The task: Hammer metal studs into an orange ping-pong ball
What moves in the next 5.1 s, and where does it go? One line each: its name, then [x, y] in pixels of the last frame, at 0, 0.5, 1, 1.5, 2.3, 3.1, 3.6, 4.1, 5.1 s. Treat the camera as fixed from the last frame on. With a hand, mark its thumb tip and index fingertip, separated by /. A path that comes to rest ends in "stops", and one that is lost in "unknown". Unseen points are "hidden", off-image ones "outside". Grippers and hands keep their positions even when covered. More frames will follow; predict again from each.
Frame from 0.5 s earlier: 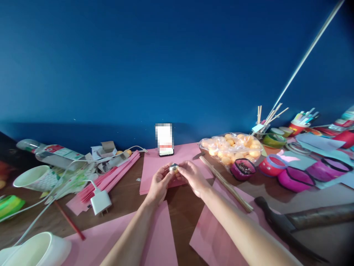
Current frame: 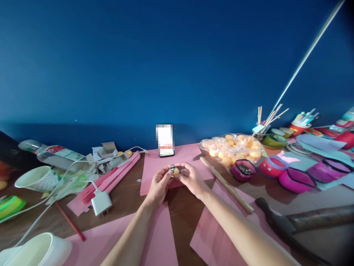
small hammer with light wooden handle: [222, 181] [222, 181] [222, 181] [222, 181] [222, 181] [222, 181] [222, 181] [217, 169] [203, 180]
right hand: [175, 175]/[175, 167] [175, 176]/[176, 168] [177, 171]/[175, 164] [178, 172]/[176, 166] [180, 169]/[176, 164] [158, 187]/[153, 178] [181, 193]/[175, 183] [229, 182]/[217, 169] [219, 192]/[209, 180]

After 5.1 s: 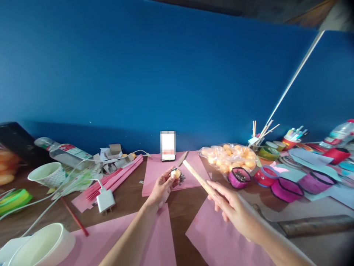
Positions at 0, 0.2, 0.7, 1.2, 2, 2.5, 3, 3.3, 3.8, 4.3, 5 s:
orange ping-pong ball with metal studs: [175, 174] [176, 176] [176, 175] [175, 176] [174, 175] [174, 176] [170, 173] stops
small hammer with light wooden handle: [202, 183] [201, 185] [202, 183] [201, 186] [202, 186] [198, 191] [202, 179] [207, 177] [216, 184] stops
left hand: [174, 175]/[175, 167] [174, 176]/[175, 167] [175, 177]/[174, 167] [175, 177]/[174, 167] [173, 175]/[173, 168] [174, 176]/[173, 169] [169, 173]/[168, 167] [169, 173]/[169, 166] [168, 173]/[169, 165] [165, 170]/[167, 164] [169, 171]/[168, 162]
right hand: [216, 193]/[208, 183] [215, 193]/[207, 184] [215, 194]/[207, 183] [215, 196]/[207, 185] [218, 202]/[209, 188] [213, 205]/[204, 190] [215, 192]/[207, 178] [219, 188]/[209, 176] [203, 181]/[198, 172] [185, 178]/[185, 175] [188, 172]/[186, 172]

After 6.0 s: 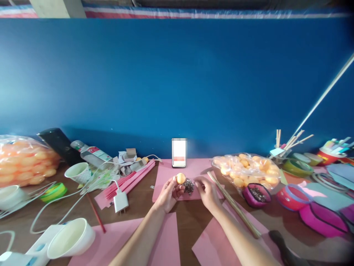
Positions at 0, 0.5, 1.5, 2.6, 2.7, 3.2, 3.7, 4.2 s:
orange ping-pong ball with metal studs: [181, 178] [181, 181] [186, 185] stops
left hand: [177, 178]/[179, 178] [178, 180]/[180, 174] [186, 189]/[184, 175] stops
right hand: [197, 182]/[194, 181] [197, 183]/[193, 182] [192, 186]/[191, 187] stops

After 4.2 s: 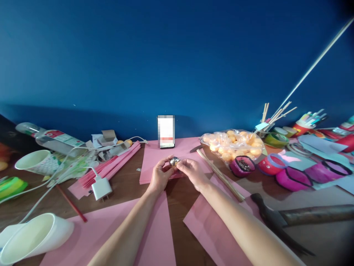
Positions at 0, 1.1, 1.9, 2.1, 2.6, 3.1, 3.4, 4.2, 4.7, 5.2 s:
small hammer with light wooden handle: [217, 172] [217, 172] [217, 172] [217, 172] [217, 172] [217, 172] [217, 172] [217, 172] [217, 172] [214, 165]
right hand: [178, 165]/[179, 167] [179, 164]/[179, 167] [180, 165]/[181, 165] [179, 164]/[179, 160] [179, 164]/[177, 160] [181, 162]/[178, 160] [181, 162]/[179, 160] [175, 170]/[171, 161] [137, 217]/[127, 201] [227, 177]/[217, 168]

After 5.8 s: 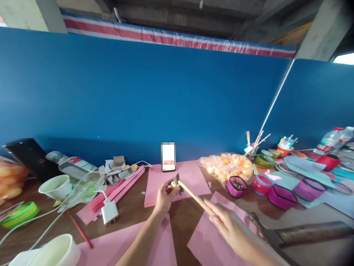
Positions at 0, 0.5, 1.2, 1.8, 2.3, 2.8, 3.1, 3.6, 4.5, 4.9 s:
small hammer with light wooden handle: [198, 199] [197, 196] [196, 201] [198, 198] [198, 197] [207, 189] [207, 187] [208, 188] [215, 200] [215, 200]
left hand: [179, 187]/[174, 178] [179, 186]/[174, 178] [180, 188]/[174, 180] [178, 187]/[174, 179] [178, 187]/[175, 178] [177, 185]/[173, 176] [177, 186]/[173, 176] [174, 183]/[170, 176] [171, 181]/[168, 176] [175, 183]/[172, 176]
right hand: [217, 215]/[207, 200] [212, 213]/[203, 198] [213, 218]/[204, 201] [211, 211]/[204, 200] [211, 211]/[204, 199] [221, 202]/[212, 187] [222, 202]/[214, 189] [215, 198]/[206, 182] [188, 184]/[184, 184] [185, 180]/[183, 180]

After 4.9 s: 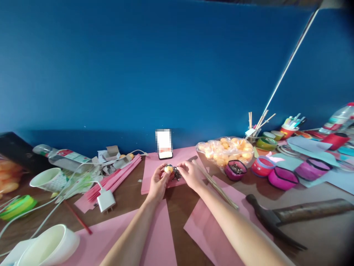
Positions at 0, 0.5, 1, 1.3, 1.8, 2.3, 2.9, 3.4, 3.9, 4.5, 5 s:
right hand: [180, 167]/[178, 167] [181, 168]/[179, 168] [180, 170]/[177, 170] [179, 170]/[175, 168] [180, 168]/[178, 168] [176, 168]/[175, 171] stops

